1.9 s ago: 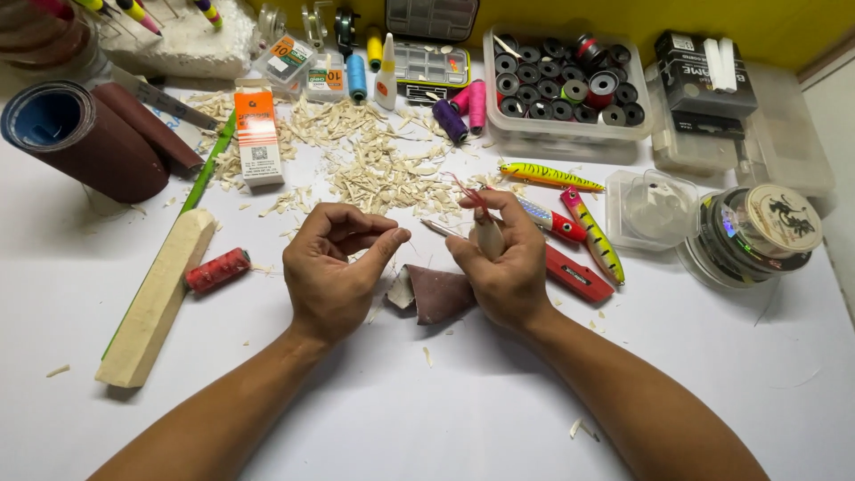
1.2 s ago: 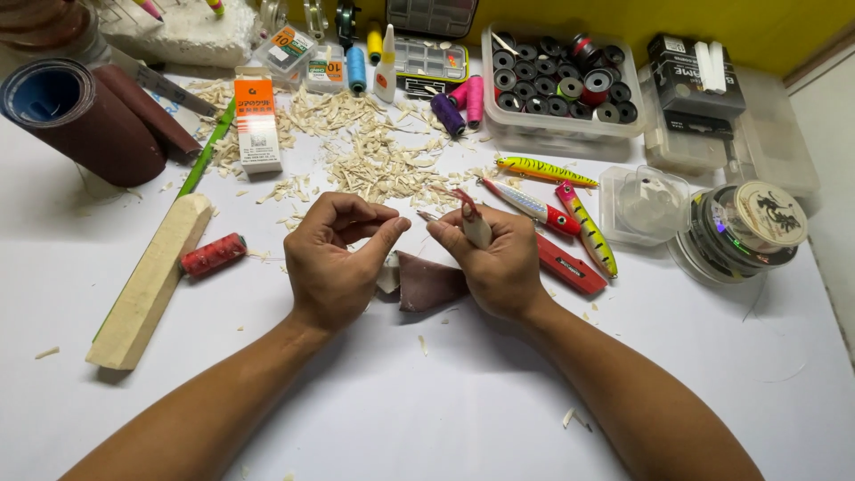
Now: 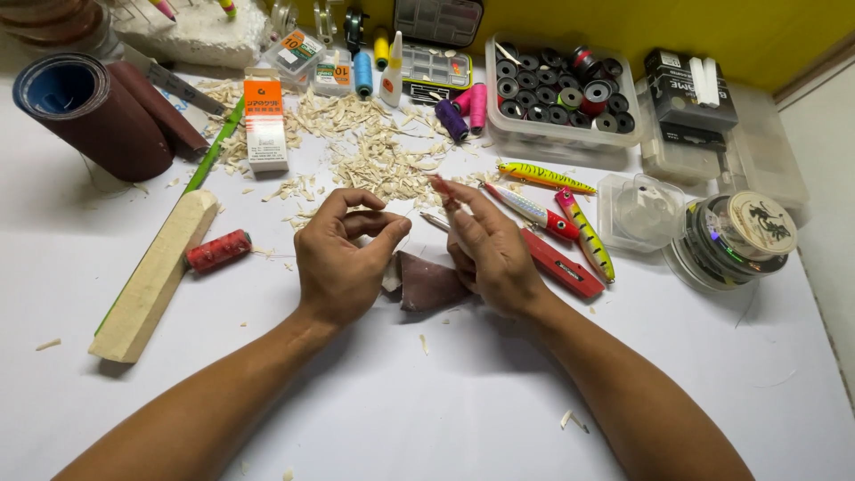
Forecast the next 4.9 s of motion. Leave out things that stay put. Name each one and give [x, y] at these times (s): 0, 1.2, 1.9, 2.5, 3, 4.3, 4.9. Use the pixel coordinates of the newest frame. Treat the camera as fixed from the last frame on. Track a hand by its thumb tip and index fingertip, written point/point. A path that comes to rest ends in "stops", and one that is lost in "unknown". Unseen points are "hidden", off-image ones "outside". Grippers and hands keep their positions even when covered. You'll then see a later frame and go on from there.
carved wooden lure with red thread tail: [457, 220] [440, 238] [439, 234] [440, 219] [432, 241] stops
left hand: [403, 226]/[382, 211] [414, 230]/[388, 217] [414, 229]/[389, 218] [410, 233]/[411, 239] [405, 228]/[403, 243] [403, 223]/[396, 248] [399, 225]/[373, 218]
right hand: [462, 212]/[432, 185] [426, 246]/[409, 210] [435, 232]/[421, 202] [433, 226]/[427, 202] [425, 246]/[407, 226] [421, 253]/[409, 234] [428, 252]/[419, 231]

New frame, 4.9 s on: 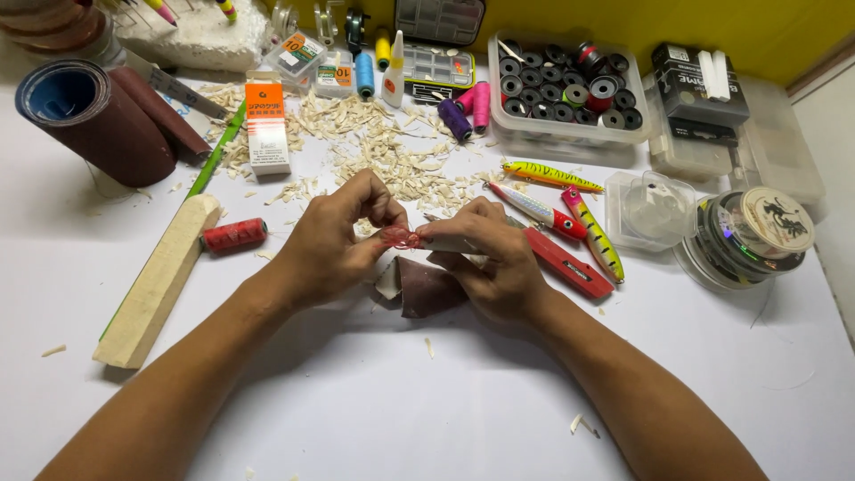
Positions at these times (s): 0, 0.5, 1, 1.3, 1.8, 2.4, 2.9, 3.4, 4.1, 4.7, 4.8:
carved wooden lure with red thread tail: [438, 243] [473, 211] [458, 223] [443, 232] [446, 227] [445, 228] [445, 227] [451, 223] [449, 225] [457, 219] [456, 219]
left hand: [402, 228]/[376, 221] [393, 229]/[397, 235] [388, 212]/[395, 231] [406, 226]/[398, 240] [378, 207]/[380, 187] [380, 207]/[398, 187] [349, 183]/[363, 195] [333, 198]/[367, 123] [344, 186]/[362, 161] [412, 250]/[409, 179] [411, 251]/[409, 183]
right hand: [432, 256]/[423, 234] [458, 212]/[453, 189] [445, 229]/[443, 205] [437, 242]/[428, 225] [439, 237]/[433, 216] [439, 236]/[430, 212] [440, 237]/[430, 213] [443, 233]/[439, 209] [442, 234]/[436, 213] [451, 226]/[444, 203] [451, 226]/[444, 204]

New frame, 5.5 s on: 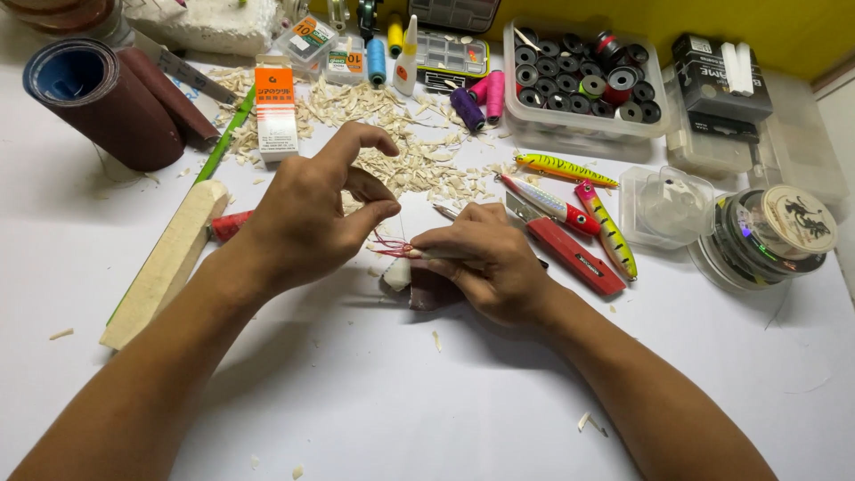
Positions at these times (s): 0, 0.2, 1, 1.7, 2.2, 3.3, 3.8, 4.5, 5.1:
carved wooden lure with red thread tail: [434, 251] [438, 242] [427, 252] [425, 252] [472, 211] [446, 237] [468, 222] [453, 243] [458, 226]
red thread spool: [232, 226] [232, 226] [232, 226] [232, 226] [232, 226] [232, 226] [232, 226] [232, 226] [286, 205]
left hand: [393, 211]/[387, 159] [393, 216]/[416, 193] [409, 211]/[384, 190] [409, 218]/[388, 198] [414, 249]/[404, 220] [413, 249]/[411, 237] [418, 250]/[401, 226] [419, 244]/[396, 216] [435, 231]/[401, 209]
right hand: [428, 263]/[414, 245] [432, 252]/[418, 237] [433, 254]/[414, 247] [438, 250]/[412, 247] [465, 218]/[459, 195] [439, 243]/[430, 229] [464, 229]/[451, 210] [445, 247]/[435, 231] [463, 219]/[456, 212]

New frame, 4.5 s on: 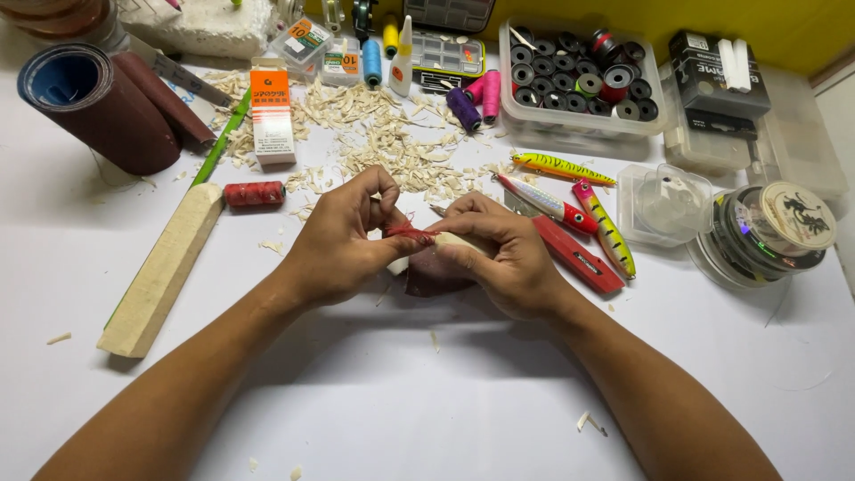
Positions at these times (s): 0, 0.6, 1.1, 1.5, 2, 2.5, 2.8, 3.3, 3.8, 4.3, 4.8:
carved wooden lure with red thread tail: [449, 242] [454, 225] [467, 209] [460, 209] [455, 217] [468, 220] [457, 218] [450, 217] [450, 224] [439, 221] [446, 224]
red thread spool: [254, 194] [280, 206] [286, 207] [298, 206] [299, 203] [299, 203] [299, 203] [299, 203] [305, 205] [307, 206] [310, 211]
left hand: [415, 244]/[391, 216] [431, 230]/[396, 208] [437, 240]/[420, 209] [441, 245]/[431, 223] [414, 219]/[402, 200] [419, 215]/[408, 202] [421, 214]/[406, 198] [427, 215]/[410, 198] [419, 209]/[402, 198] [416, 208]/[398, 201] [413, 202]/[393, 196]
right hand: [440, 246]/[431, 230] [459, 217]/[452, 211] [454, 217]/[457, 197] [458, 211]/[449, 202] [460, 209]/[439, 209] [450, 226]/[459, 215] [451, 216]/[449, 214] [441, 226]/[452, 216] [465, 208]/[437, 220] [450, 219]/[433, 233] [425, 242]/[438, 218]

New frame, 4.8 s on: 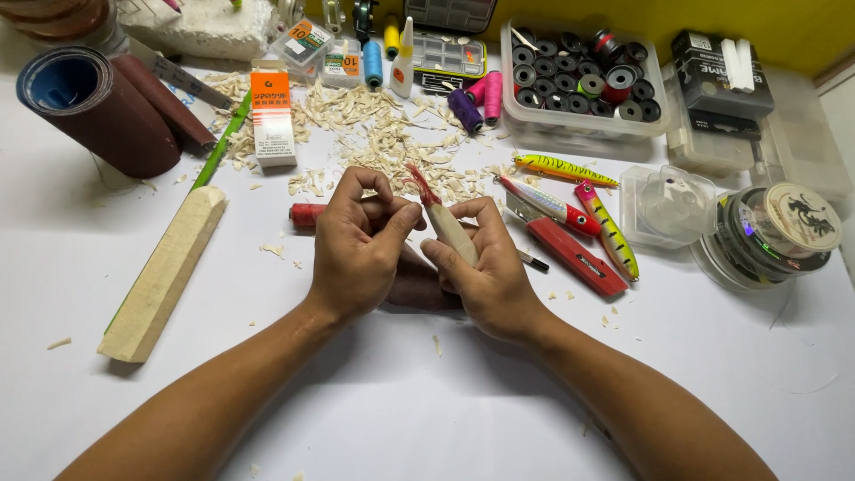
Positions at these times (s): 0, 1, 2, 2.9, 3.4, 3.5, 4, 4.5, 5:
carved wooden lure with red thread tail: [448, 227] [445, 224] [440, 228] [441, 222] [443, 222] [441, 222] [460, 215] [453, 209] [452, 220]
red thread spool: [311, 215] [313, 218] hidden hidden [321, 201] stops
left hand: [414, 205]/[395, 199] [414, 204]/[393, 204] [412, 201]/[392, 205] [414, 203]/[395, 206] [409, 201]/[390, 208] [409, 201]/[390, 207] [412, 200]/[390, 209] [410, 205]/[404, 205] [410, 200]/[414, 203]
right hand: [427, 246]/[440, 221] [438, 236]/[436, 225] [455, 217]/[419, 228] [458, 218]/[427, 225] [440, 227]/[430, 232] [440, 223]/[424, 237] [439, 234]/[433, 215] [453, 222]/[427, 202] [444, 226]/[449, 206]

